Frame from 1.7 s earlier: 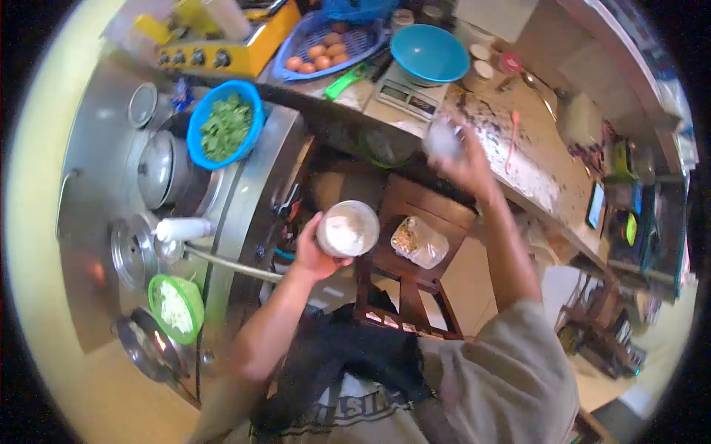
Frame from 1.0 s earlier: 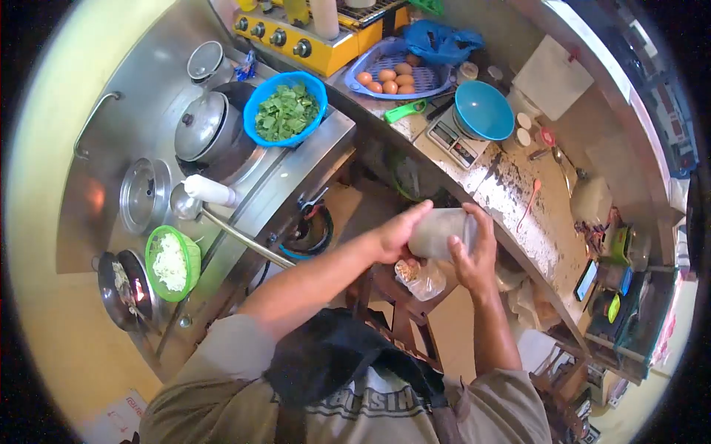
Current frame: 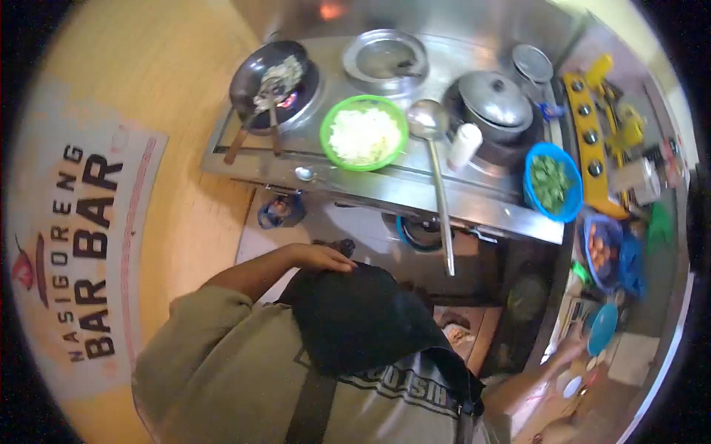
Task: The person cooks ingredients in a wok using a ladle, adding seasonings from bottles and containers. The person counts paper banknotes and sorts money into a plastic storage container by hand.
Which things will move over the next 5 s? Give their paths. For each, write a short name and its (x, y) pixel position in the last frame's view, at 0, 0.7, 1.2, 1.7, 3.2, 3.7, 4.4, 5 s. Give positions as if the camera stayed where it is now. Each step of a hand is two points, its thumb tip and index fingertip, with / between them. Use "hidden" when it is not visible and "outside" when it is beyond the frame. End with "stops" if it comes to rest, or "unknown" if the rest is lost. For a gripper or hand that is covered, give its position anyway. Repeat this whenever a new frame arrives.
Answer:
black wok with wooden handle: (269, 80) (264, 80) (247, 90) (260, 84) (265, 82) (266, 81) (273, 81) (272, 81)
steel ladle with wooden handle: (272, 115) (254, 90) (229, 100) (249, 94) (231, 98) (244, 104) (276, 95) (273, 113)
left hand: (347, 265)/(353, 264) (239, 139)/(246, 144) (232, 139)/(231, 146) (247, 136)/(247, 139) (246, 140)/(247, 142) (246, 138)/(246, 141) (256, 138)/(259, 143) (277, 213)/(281, 218)
right hand: (575, 315)/(583, 315) (276, 123)/(277, 102) (255, 123)/(260, 108) (271, 120)/(276, 105) (249, 112)/(254, 104) (262, 121)/(267, 107) (285, 126)/(289, 120) (595, 157)/(608, 172)

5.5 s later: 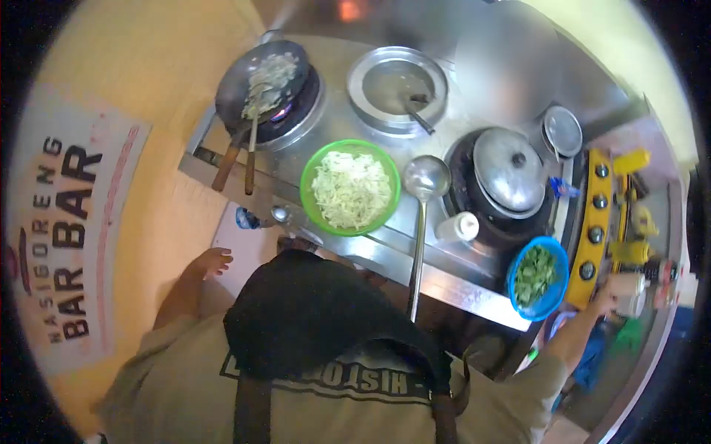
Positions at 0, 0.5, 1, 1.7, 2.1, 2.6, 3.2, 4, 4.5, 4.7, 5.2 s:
translucent squeeze bottle of brownish sauce: (624, 285) (620, 204) (243, 63) (243, 51) (247, 50) (244, 54) (250, 49) stops
left hand: (225, 252)/(232, 251) (215, 288)/(219, 289) (201, 254)/(207, 253) (197, 256)/(201, 257) (201, 259)/(204, 254) (194, 254)/(197, 250) (195, 262)/(198, 252) (201, 251)/(206, 250) (202, 253)/(202, 250) (198, 245)/(199, 249) (199, 249)/(199, 252)
right hand: (606, 283)/(615, 284) (602, 224)/(626, 221) (257, 58)/(253, 44) (249, 42)/(248, 37) (253, 41)/(253, 35) (251, 45)/(248, 40) (256, 43)/(256, 36) stops

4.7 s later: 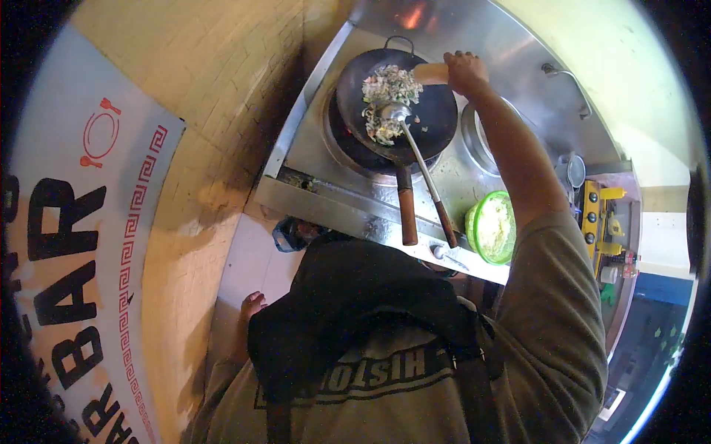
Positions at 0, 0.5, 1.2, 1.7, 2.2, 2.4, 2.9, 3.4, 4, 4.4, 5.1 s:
translucent squeeze bottle of brownish sauce: (437, 73) (436, 74) (437, 75) (465, 91) (608, 269) (606, 280) (603, 275) stops
yellow squeeze bottle of dark sauce: hidden hidden hidden hidden (610, 249) (610, 249) (610, 249) (620, 230) (480, 132) (469, 126) (470, 121)
left hand: (263, 289)/(263, 293) (266, 294)/(264, 297) (269, 299)/(267, 303) (280, 302)/(278, 306) (351, 273)/(346, 278) (393, 277)/(389, 282) (416, 279)/(411, 285) (380, 328)/(380, 320) (338, 326)/(339, 326) (287, 321)/(289, 319) (294, 304)/(293, 300)
right hand: (454, 68)/(450, 56) (456, 73)/(453, 62) (456, 74)/(454, 66) (467, 115)/(469, 100) (602, 266)/(606, 259) (603, 272)/(607, 277) (598, 263)/(601, 273) (613, 224)/(619, 224) (476, 134)/(474, 118) (462, 130)/(465, 115) (461, 131)/(468, 116)

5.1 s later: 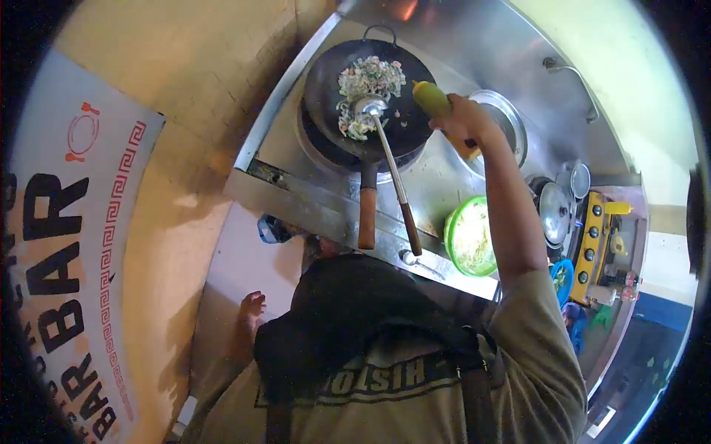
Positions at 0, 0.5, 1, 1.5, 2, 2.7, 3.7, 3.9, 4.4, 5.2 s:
black wok with wooden handle: (370, 98) (370, 98) (370, 98) (370, 98) (370, 98) (372, 99) (371, 101) (369, 120) (370, 103) (370, 112)
steel ladle with wooden handle: (392, 166) (392, 166) (392, 166) (392, 166) (392, 166) (393, 121) (387, 135) (408, 177) (389, 172) (411, 187)
yellow squeeze bottle of dark sauce: (444, 115) (468, 127) (616, 268) (607, 268) stops
left hand: (263, 296)/(264, 292) (265, 291)/(270, 293) (393, 296)/(388, 297) (493, 294)/(483, 288) (360, 257)/(354, 252) (378, 217)/(377, 217) (372, 215)/(368, 217) (383, 229)/(379, 234) (371, 219)/(367, 224) (380, 222)/(376, 223)
right hand: (432, 126)/(445, 109) (462, 149)/(490, 120) (613, 263)/(621, 270) (604, 259)/(608, 265) (554, 260)/(557, 234) (412, 162)/(413, 139) (402, 168)/(404, 143) (441, 227)/(440, 196) (416, 224)/(416, 200) (450, 247)/(445, 225)

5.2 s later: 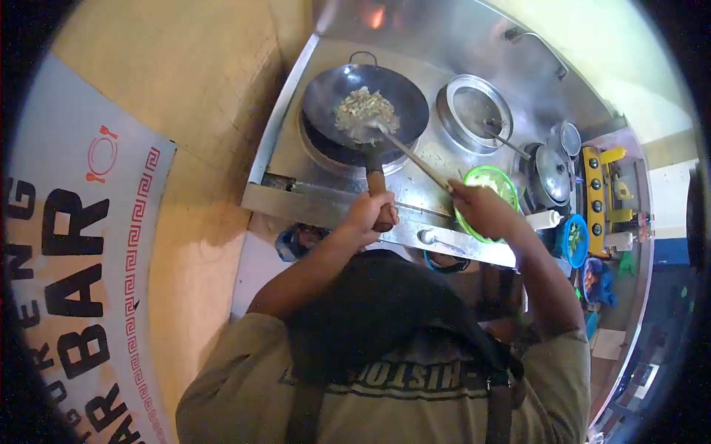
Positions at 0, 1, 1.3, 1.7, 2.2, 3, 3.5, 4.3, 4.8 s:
steel ladle with wooden handle: (413, 159) (402, 115) (402, 150) (514, 148) (605, 241) (576, 214) (569, 209) (576, 214) (596, 229)
metal pot lid with black knob: (553, 173) (553, 173) (553, 173) (553, 173) (557, 177) (546, 105) (532, 114) (550, 133) (558, 150)
left hand: (393, 194)/(390, 197) (369, 173)/(356, 158) (416, 157)/(427, 168) (469, 187)/(466, 184) (569, 173)/(570, 164) (564, 101)/(560, 88) (555, 105)/(552, 94) (569, 126)/(568, 116) (571, 148)/(567, 136)
right hand: (460, 198)/(451, 182) (431, 164)/(431, 138) (439, 197)/(433, 175) (545, 204)/(533, 185) (605, 282)/(596, 274) (580, 239)/(576, 238) (573, 223)/(571, 226) (586, 232)/(584, 236) (606, 253)/(602, 253)

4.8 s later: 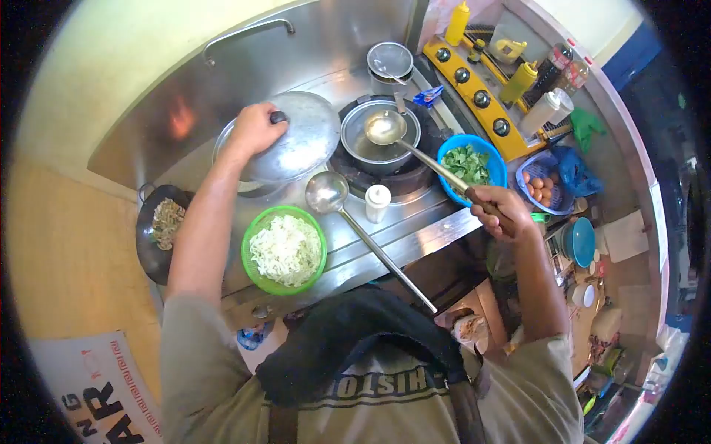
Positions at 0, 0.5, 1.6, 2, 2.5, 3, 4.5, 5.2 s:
steel ladle with wooden handle: (433, 166) (472, 181) (214, 237) (173, 284) (195, 296) (196, 301) (193, 324) (172, 283)
metal pot lid with black knob: (287, 135) (353, 132) (361, 142) stops
left hand: (284, 123)/(275, 113) (351, 118)/(345, 114) (227, 369)/(241, 338) (223, 396)/(226, 376) (240, 385)/(236, 370) (237, 381)/(236, 371) (234, 378)/(234, 369) (241, 386)/(242, 380)
right hand: (480, 187)/(473, 193) (521, 222)/(502, 219) (253, 266)/(256, 260) (194, 308)/(197, 302) (218, 333)/(224, 325) (220, 333)/(224, 325) (221, 361)/(223, 355) (190, 290)/(190, 296)

